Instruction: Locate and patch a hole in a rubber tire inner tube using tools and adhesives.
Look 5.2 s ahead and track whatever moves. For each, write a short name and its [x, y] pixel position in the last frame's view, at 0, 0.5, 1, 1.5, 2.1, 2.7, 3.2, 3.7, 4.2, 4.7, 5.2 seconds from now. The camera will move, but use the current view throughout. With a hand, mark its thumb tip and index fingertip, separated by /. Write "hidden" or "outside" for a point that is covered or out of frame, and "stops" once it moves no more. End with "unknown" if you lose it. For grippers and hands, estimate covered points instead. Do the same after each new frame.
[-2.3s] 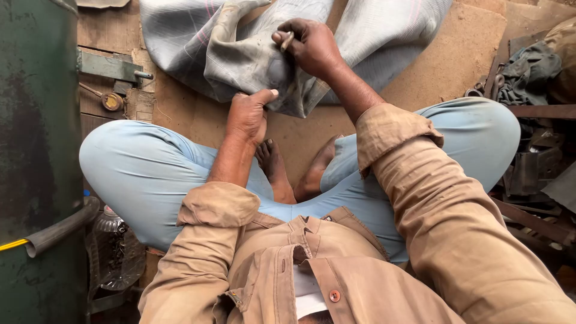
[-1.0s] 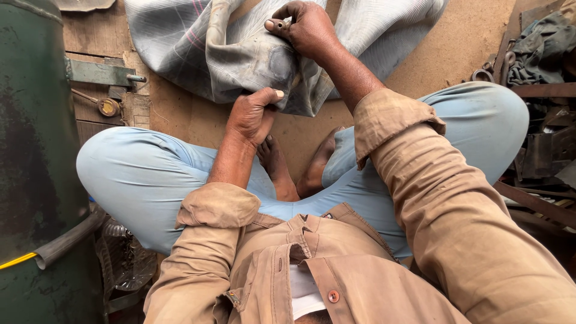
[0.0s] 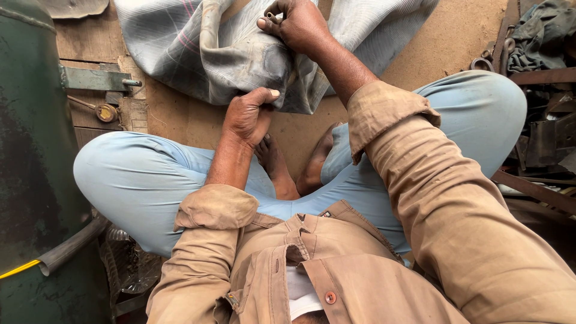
grey rubber inner tube: [270, 45] [271, 43] [267, 46] [246, 50] stops
left hand: [274, 92]/[272, 85] [262, 72]/[268, 60] [242, 66]/[254, 57] [213, 64]/[232, 55] [216, 65]/[231, 54] [212, 64]/[226, 53] [210, 62]/[225, 52] [227, 68]/[233, 59] [242, 76]/[238, 68] [223, 66]/[231, 62] [221, 64]/[236, 67]
right hand: [258, 22]/[268, 15] [259, 22]/[270, 18] [255, 25]/[268, 18] [251, 73]/[258, 13] [253, 68]/[260, 25] [252, 71]/[259, 20] [248, 81]/[258, 18] [246, 75]/[258, 18] [254, 39]/[257, 23] [261, 31]/[261, 29] [260, 75]/[258, 23]

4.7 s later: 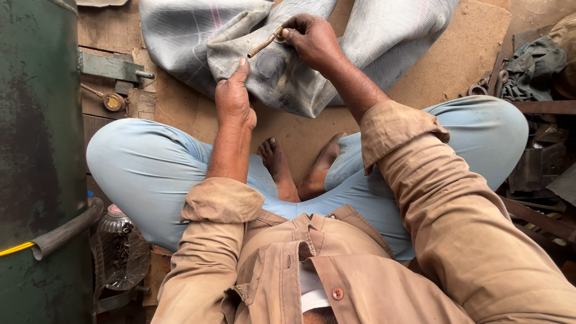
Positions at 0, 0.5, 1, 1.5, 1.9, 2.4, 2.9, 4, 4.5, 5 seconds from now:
grey rubber inner tube: [272, 50] [269, 49] [279, 47] [271, 52] [270, 57] [274, 59] [292, 56] [283, 62] [271, 59] [274, 57]
left hand: [243, 59]/[250, 57] [240, 57]/[254, 63] [253, 67]/[263, 71] [243, 73]/[255, 79] [240, 76]/[254, 81] [245, 77]/[257, 82] [257, 71]/[268, 67] [252, 82]/[259, 84] [243, 75]/[256, 74] [247, 73]/[259, 69]
right hand: [284, 31]/[283, 29] [278, 73]/[282, 23] [283, 75]/[296, 30] [300, 91]/[297, 73] [284, 125]/[273, 86] [284, 130]/[270, 100] [492, 99]/[494, 79] outside outside unknown

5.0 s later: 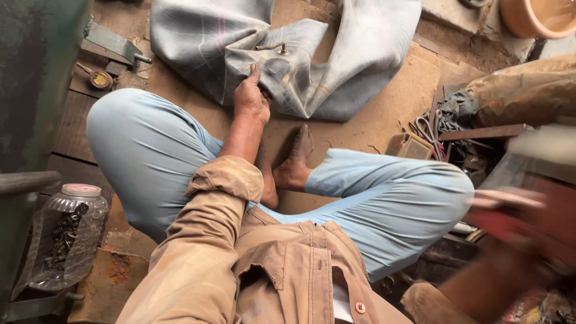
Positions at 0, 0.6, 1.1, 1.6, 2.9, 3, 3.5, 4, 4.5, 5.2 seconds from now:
left hand: [254, 64]/[263, 65] [253, 69]/[263, 70] [265, 78]/[265, 79] [266, 87]/[264, 87] [262, 71]/[269, 79] stops

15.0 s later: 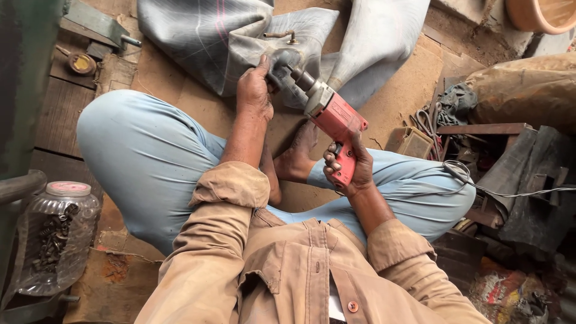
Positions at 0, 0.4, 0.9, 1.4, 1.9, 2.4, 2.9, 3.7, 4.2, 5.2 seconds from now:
red electric drill: [335, 116] [341, 120] [339, 116] [338, 116] [337, 115] [333, 114] [334, 114] [343, 117] [340, 112] [350, 119]
right hand: [360, 133]/[336, 146] [366, 136]/[340, 148] [363, 133]/[338, 145] [363, 133]/[339, 146] [362, 132]/[338, 145] [360, 132]/[335, 146] [360, 130]/[336, 144] [366, 131]/[343, 143] [366, 129]/[343, 142] [376, 133]/[351, 147]

